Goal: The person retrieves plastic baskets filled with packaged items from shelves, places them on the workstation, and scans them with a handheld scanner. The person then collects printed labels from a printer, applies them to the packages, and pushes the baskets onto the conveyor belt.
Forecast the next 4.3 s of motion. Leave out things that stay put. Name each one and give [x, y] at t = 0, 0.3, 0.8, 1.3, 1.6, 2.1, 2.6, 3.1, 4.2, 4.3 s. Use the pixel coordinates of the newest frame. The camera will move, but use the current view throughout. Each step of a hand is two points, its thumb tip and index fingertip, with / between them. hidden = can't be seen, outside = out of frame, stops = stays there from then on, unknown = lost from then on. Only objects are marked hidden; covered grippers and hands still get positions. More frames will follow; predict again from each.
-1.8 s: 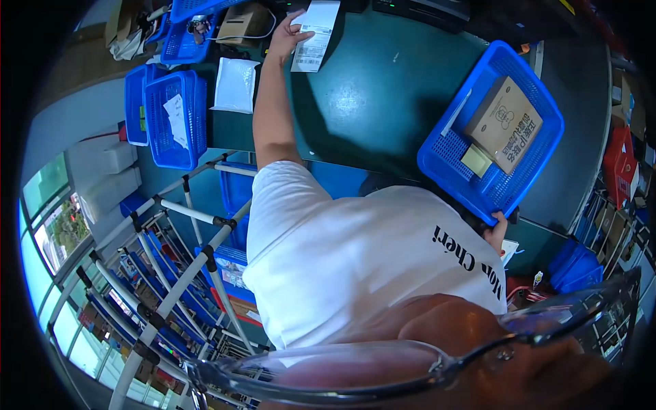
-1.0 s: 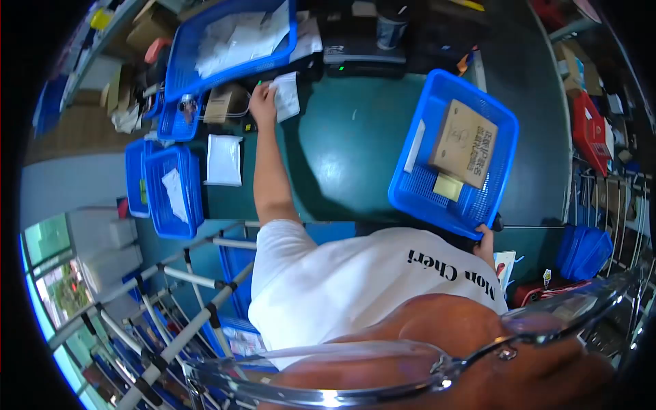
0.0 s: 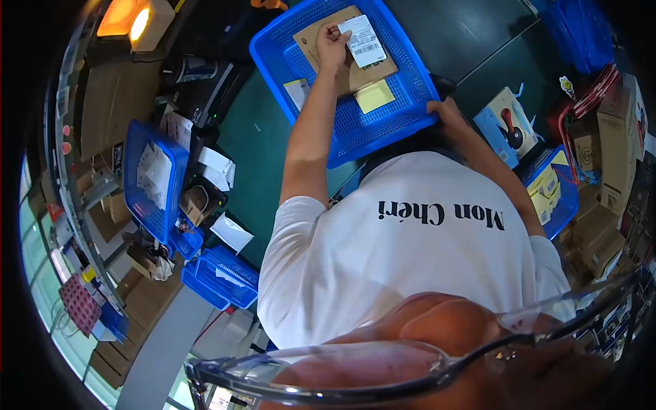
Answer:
blue plastic basket: [344, 80] [346, 74] [345, 69] [388, 33] outside stops
small printed cardboard box: [344, 53] [344, 53] [343, 51] [381, 45] outside stops
white shipping label: [362, 41] [367, 43] [369, 37] [404, 42] outside stops
black handheld barcode scanner: [443, 87] [443, 86] [442, 87] [478, 75] [466, 35] [365, 208] [353, 313] [351, 327] [510, 89] [493, 79]
blue plastic basket with colorful packets: [358, 329] [358, 329] [358, 329] [358, 329] [358, 329] [358, 329] [358, 329] [362, 337] [382, 98] [372, 84]
red plastic basket: hidden hidden hidden hidden hidden [403, 365] [398, 349] [394, 353] [383, 163] [383, 163]
left hand: [351, 33]/[342, 25] [356, 39]/[346, 28] [386, 46]/[355, 18] [426, 70]/[395, 38] [404, 100]/[381, 82] [381, 323]/[380, 324] [409, 332]/[413, 325] [410, 337]/[406, 337] [422, 183]/[418, 172] [436, 196]/[435, 178]
right hand: [428, 108]/[425, 104] [429, 107]/[425, 102] [428, 109]/[422, 104] [460, 85]/[458, 80] [454, 26]/[441, 25] [370, 218]/[364, 215] [363, 310]/[357, 306] [366, 327]/[355, 324] [494, 107]/[490, 80] [477, 97]/[473, 71]

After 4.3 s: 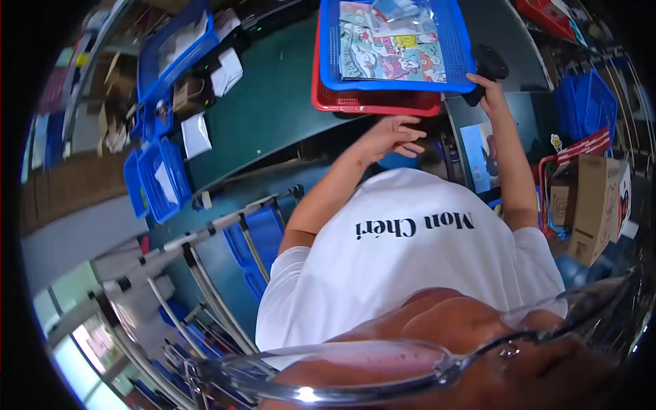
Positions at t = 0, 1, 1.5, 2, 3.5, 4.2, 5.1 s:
black handheld barcode scanner: [488, 69] [431, 6] [414, 0] outside [479, 39] hidden [480, 82]
blue plastic basket with colorful packets: [395, 41] [384, 22] [384, 22] [384, 22] [391, 5] hidden [390, 29]
white barcode order slip: hidden [356, 36] [347, 35] [372, 56] stops
white label backing paper: [230, 67] [230, 67] [230, 67] [230, 67] [230, 67] [230, 67] [196, 24]
left hand: [409, 127]/[414, 119] [347, 25]/[352, 14] [331, 25]/[343, 13] [326, 22]/[336, 13] unknown
right hand: [471, 76]/[474, 61] outside/[420, 16] outside/[404, 8] outside/[400, 1] [497, 34]/[471, 42] unknown

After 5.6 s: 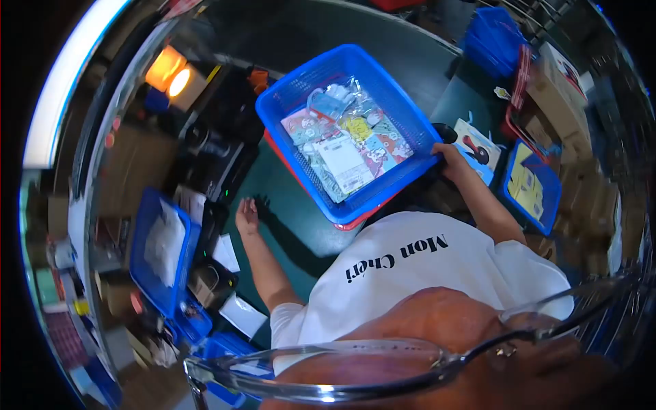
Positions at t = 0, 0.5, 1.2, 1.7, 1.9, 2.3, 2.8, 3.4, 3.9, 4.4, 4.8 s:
black handheld barcode scanner: [444, 133] [453, 141] [453, 140] [454, 137] [459, 125] [422, 68] [375, 129] [359, 124] [360, 137] [350, 148] [353, 142]
blue plastic basket with colorful packets: [348, 135] [355, 128] [355, 125] [356, 125] [364, 115] [349, 14] stops
cardboard box with cartoon mouse print: hidden [304, 171] [304, 171] [313, 168] [316, 167] [324, 164] [324, 163] [327, 153] stops
white printed label: hidden hidden [244, 180] [334, 135] [358, 132] hidden hidden hidden hidden hidden hidden
white and yellow order slip: hidden [298, 170] [298, 170] [298, 170] [298, 170] [307, 168] [318, 176] [320, 168] [300, 159] [291, 131] [293, 130]
left hand: [237, 198]/[240, 195] [229, 197]/[231, 196] [233, 187]/[240, 190] [307, 133]/[307, 130] [279, 124]/[280, 118] [313, 162]/[278, 150] [331, 176]/[290, 159] [327, 165]/[308, 162] [298, 159]/[288, 157] [282, 137]/[279, 134] [284, 136]/[281, 133]
right hand: [431, 150]/[430, 147] [438, 157]/[439, 157] [439, 155]/[439, 155] [438, 151]/[438, 150] [447, 139]/[445, 138] [413, 62]/[404, 70] [370, 138]/[373, 142] [354, 137]/[348, 133] [362, 148]/[361, 147] [355, 145]/[354, 160] [359, 141]/[360, 159]

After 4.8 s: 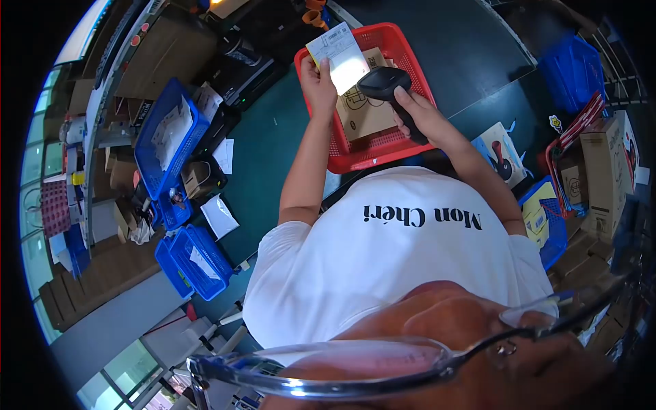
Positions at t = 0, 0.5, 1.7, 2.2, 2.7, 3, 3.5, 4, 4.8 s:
black handheld barcode scanner: [390, 89] [405, 83] [405, 90] [395, 104] [383, 95] [385, 90] outside outside [404, 77]
cardboard box with cartoon mouse print: [366, 97] [366, 97] [313, 38] [294, 55] [272, 109] [288, 109] hidden hidden hidden
white and yellow order slip: [338, 57] [348, 83] [295, 58] [279, 71] hidden hidden hidden hidden hidden
red and white flat packet: [397, 66] [397, 66] [397, 66] [397, 66] [365, 91] [366, 92] [377, 79] stops
left hand: [325, 58]/[323, 55] [338, 79]/[332, 74] [298, 65]/[321, 48] [279, 79]/[302, 56] [276, 130]/[291, 112] [291, 136]/[296, 121] unknown
right hand: [396, 90]/[390, 108] [400, 95]/[401, 100] [423, 88]/[402, 110] [415, 102]/[391, 124] [383, 114]/[397, 98] [390, 108]/[399, 95] [398, 5]/outside outside [407, 64]/[402, 86]

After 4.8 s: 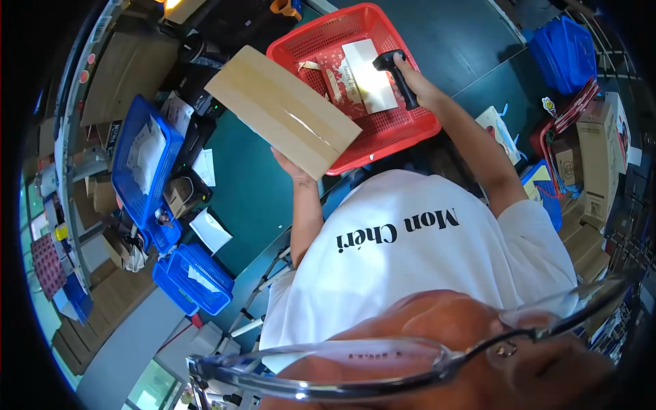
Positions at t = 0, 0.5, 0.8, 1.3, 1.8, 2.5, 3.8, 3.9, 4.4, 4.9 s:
black handheld barcode scanner: [394, 69] [416, 65] [441, 81] [437, 82] [438, 80] [438, 82] [438, 83] [440, 87] stops
cardboard box with cartoon mouse print: hidden [331, 91] [365, 73] stops
white and yellow order slip: hidden [296, 113] [345, 78] [291, 86] [303, 89] [305, 88] [310, 85] stops
white printed label: hidden hidden hidden hidden hidden hidden [245, 90] [245, 90] [242, 94] [285, 43]
right hand: [397, 54]/[392, 78] [413, 59]/[411, 76] [426, 103]/[445, 87] [424, 102]/[439, 92] [425, 101]/[440, 91] [425, 100]/[438, 90] [426, 101]/[438, 90] [425, 102]/[437, 91] [427, 102]/[432, 93] [427, 102]/[437, 96]

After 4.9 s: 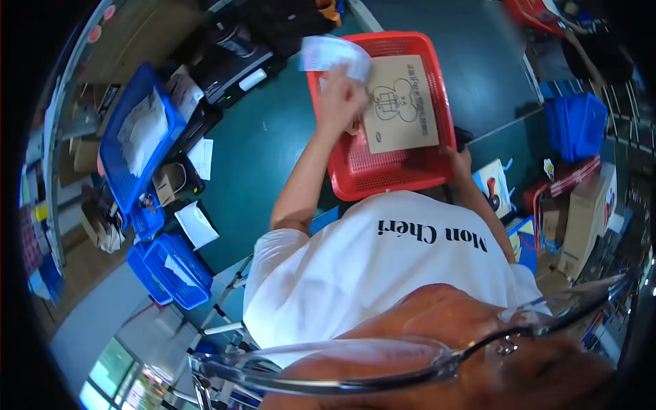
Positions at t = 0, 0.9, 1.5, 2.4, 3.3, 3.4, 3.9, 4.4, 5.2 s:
black handheld barcode scanner: [461, 137] [485, 111] [406, 177] [388, 261] [458, 188] [509, 157] [574, 140] [586, 129] [600, 123]
red plastic basket: [381, 115] [471, 40] [462, 20] stops
white printed label: [335, 57] outside stops
red plastic basket with white packets: hidden hidden [362, 368] [349, 337] [394, 310] [393, 298] [337, 237] [495, 167] [495, 167]
stack of empty blue baskets: [576, 126] [576, 126] [576, 126] [576, 126] [576, 126] [576, 126] [582, 137] [588, 119] [575, 127]
left hand: [348, 98]/[346, 91] [395, 184]/[394, 161] [393, 266]/[383, 260] [364, 313]/[362, 309] [388, 311]/[383, 308] [387, 310]/[381, 307] [348, 259]/[345, 254] [481, 183]/[480, 176] [557, 117]/[553, 117]
right hand: [446, 147]/[454, 141] [475, 103]/[475, 104] [404, 192]/[399, 185] [398, 265]/[393, 261] [467, 197]/[467, 180] [500, 176]/[504, 162] [567, 150]/[573, 149] [585, 140]/[587, 141] [598, 134]/[607, 133]

